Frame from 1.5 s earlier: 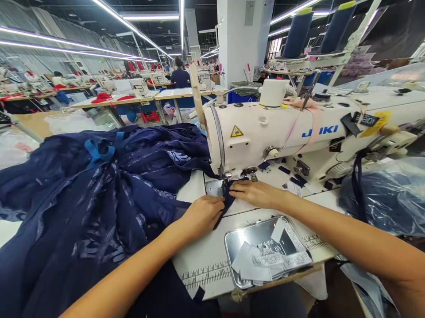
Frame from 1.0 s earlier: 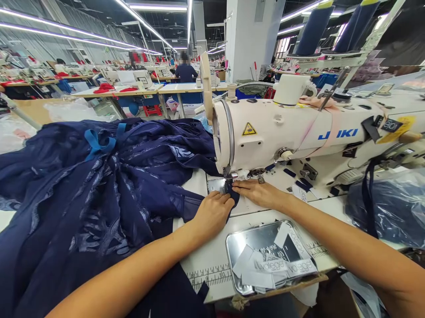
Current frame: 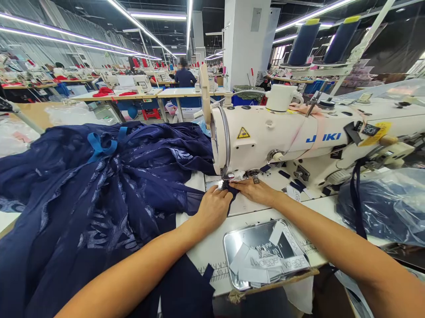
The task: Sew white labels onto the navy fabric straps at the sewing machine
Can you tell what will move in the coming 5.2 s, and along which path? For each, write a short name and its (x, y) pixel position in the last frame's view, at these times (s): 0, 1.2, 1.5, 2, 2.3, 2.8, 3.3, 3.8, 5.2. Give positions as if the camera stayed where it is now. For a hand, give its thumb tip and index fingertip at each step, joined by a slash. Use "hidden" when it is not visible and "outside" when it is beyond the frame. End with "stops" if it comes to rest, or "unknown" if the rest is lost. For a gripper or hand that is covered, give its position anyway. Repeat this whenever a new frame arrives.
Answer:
navy garment strap: (230, 190) (227, 188) (227, 188) (227, 188) (227, 187) (225, 186) (220, 182) (222, 182) (218, 183)
left hand: (228, 200)/(228, 204) (226, 197)/(225, 200) (220, 198)/(227, 198) (216, 201)/(227, 198) (214, 200)/(226, 196) (212, 192)/(224, 188) (211, 191)/(215, 184) (214, 186)/(219, 183) (214, 181)/(219, 178)
right hand: (240, 188)/(228, 186) (235, 196)/(228, 196) (235, 198)/(228, 197) (236, 199)/(228, 196) (234, 200)/(227, 194) (233, 202)/(227, 188) (232, 201)/(235, 188) (244, 200)/(241, 200) (240, 201)/(234, 204)

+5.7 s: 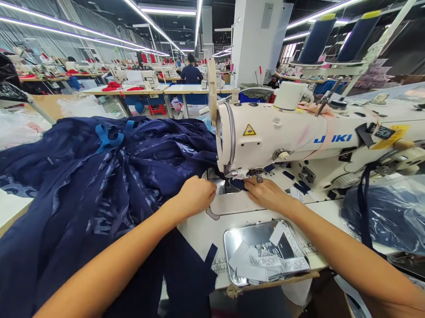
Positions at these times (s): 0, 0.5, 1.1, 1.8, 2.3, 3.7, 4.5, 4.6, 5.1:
navy garment strap: (201, 269) (163, 314) (274, 258) (237, 211) hidden (233, 213) (245, 229) (246, 229) (252, 229)
white printed label: hidden hidden hidden (244, 237) (252, 236) (244, 223) (230, 206) stops
left hand: (211, 194)/(208, 200) (139, 273)/(162, 264) (212, 220)/(208, 224) (228, 193)/(225, 198) (222, 226)/(217, 232) (236, 196)/(232, 200) (242, 207)/(235, 211) stops
right hand: (250, 189)/(247, 189) (246, 194)/(246, 193) (289, 215)/(288, 221) (250, 245)/(247, 246) (264, 237)/(262, 238) (251, 213)/(248, 216) (237, 199)/(238, 198) (238, 200)/(238, 202) (238, 201)/(240, 206)

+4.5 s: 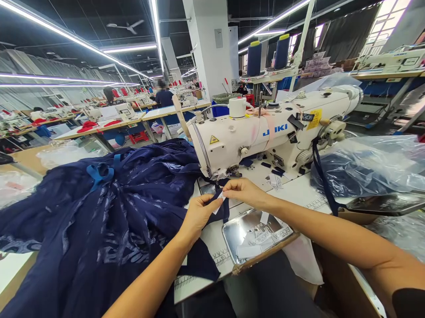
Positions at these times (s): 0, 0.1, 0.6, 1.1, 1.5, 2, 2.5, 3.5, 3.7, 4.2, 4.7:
navy garment strap: (220, 208) (221, 208) (222, 209) (208, 182) (221, 198) (217, 199) (220, 198) (219, 193) (221, 192) stops
small navy fabric tab: hidden hidden hidden (244, 160) (249, 163) (226, 196) (224, 198) hidden hidden hidden hidden
left hand: (226, 200)/(224, 205) (227, 201)/(224, 204) (228, 202)/(226, 203) (210, 187)/(209, 192) (221, 200)/(220, 204) (218, 204)/(219, 203) (221, 203)/(220, 203) (218, 208)/(223, 207) (219, 206)/(224, 206) (222, 202)/(226, 203) (223, 199)/(226, 199)
right hand: (222, 195)/(224, 194) (223, 195)/(225, 197) (223, 196)/(227, 200) (252, 163)/(247, 163) (250, 166)/(249, 169) (227, 193)/(228, 196) (226, 194)/(227, 200) (231, 194)/(222, 194) (231, 192)/(222, 193) (231, 189)/(222, 192) (229, 187)/(221, 189)

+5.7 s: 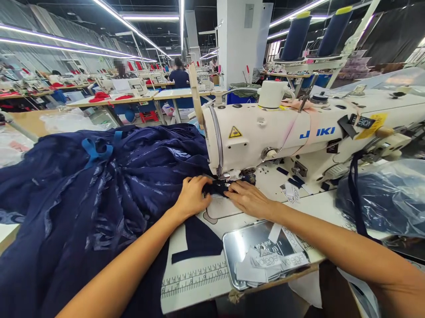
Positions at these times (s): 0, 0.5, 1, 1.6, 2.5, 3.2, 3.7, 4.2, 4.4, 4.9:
navy garment strap: (216, 187) (223, 188) (223, 189) (224, 186) (223, 186) (221, 184) (221, 186) (221, 186) (221, 186) (201, 174)
navy garment strap: (203, 238) (203, 238) (203, 238) (203, 238) (203, 238) (203, 238) (203, 238) (203, 238) (203, 238) (217, 224)
left hand: (206, 193)/(212, 185) (222, 196)/(222, 197) (218, 200)/(225, 200) (214, 200)/(226, 198) (218, 193)/(219, 190) (214, 189)/(217, 183) (214, 189)/(218, 183) (215, 185)/(217, 181) (216, 184)/(217, 181) (211, 213)/(208, 212)
right hand: (230, 199)/(224, 195) (234, 196)/(226, 197) (235, 198)/(227, 199) (234, 197)/(226, 196) (229, 198)/(226, 183) (243, 196)/(238, 194) (240, 196)/(237, 197) (239, 196)/(234, 196) (237, 194)/(234, 195) (242, 189)/(239, 184)

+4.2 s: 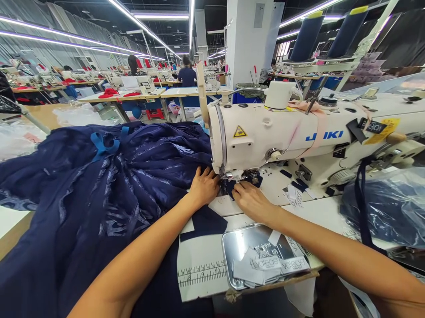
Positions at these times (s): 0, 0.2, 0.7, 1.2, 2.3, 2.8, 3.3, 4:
navy garment strap: (222, 185) (223, 185) (203, 172) hidden hidden hidden hidden hidden
navy garment strap: (209, 223) (209, 223) (217, 222) (237, 217) (230, 213) (225, 217) (225, 220) (226, 187)
white printed label: hidden hidden hidden hidden (253, 253) (227, 212) (224, 199) hidden
left hand: (217, 184)/(219, 180) (218, 183)/(219, 181) (211, 211)/(209, 210) (228, 202)/(231, 205) (232, 199)/(230, 202) (232, 199)/(229, 203) (233, 200)/(228, 198) (223, 197)/(224, 199)
right hand: (240, 196)/(236, 196) (239, 195)/(235, 195) (243, 189)/(241, 185) (265, 198)/(260, 195) (262, 257)/(267, 265) (238, 200)/(240, 203) (232, 190)/(234, 194) (260, 162)/(252, 160)

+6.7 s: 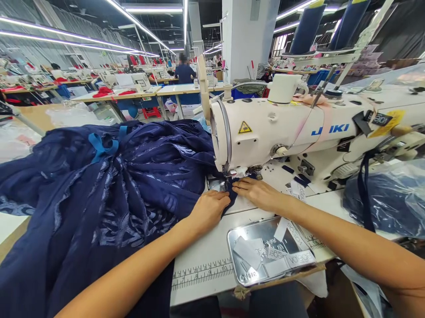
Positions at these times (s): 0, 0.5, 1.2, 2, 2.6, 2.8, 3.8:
navy garment strap: (230, 193) (231, 190) (231, 186) (221, 185) (228, 184) (229, 183) (224, 183)
left hand: (225, 204)/(228, 207) (225, 201)/(230, 204) (226, 195)/(232, 197) (209, 187)/(216, 181) (226, 192)/(226, 195) (230, 194)/(227, 197) (215, 198)/(229, 195)
right hand: (242, 193)/(232, 191) (244, 190)/(231, 187) (242, 186)/(231, 183) (234, 197)/(228, 192) (239, 192)/(229, 194) (239, 192)/(231, 195) (237, 196)/(230, 192)

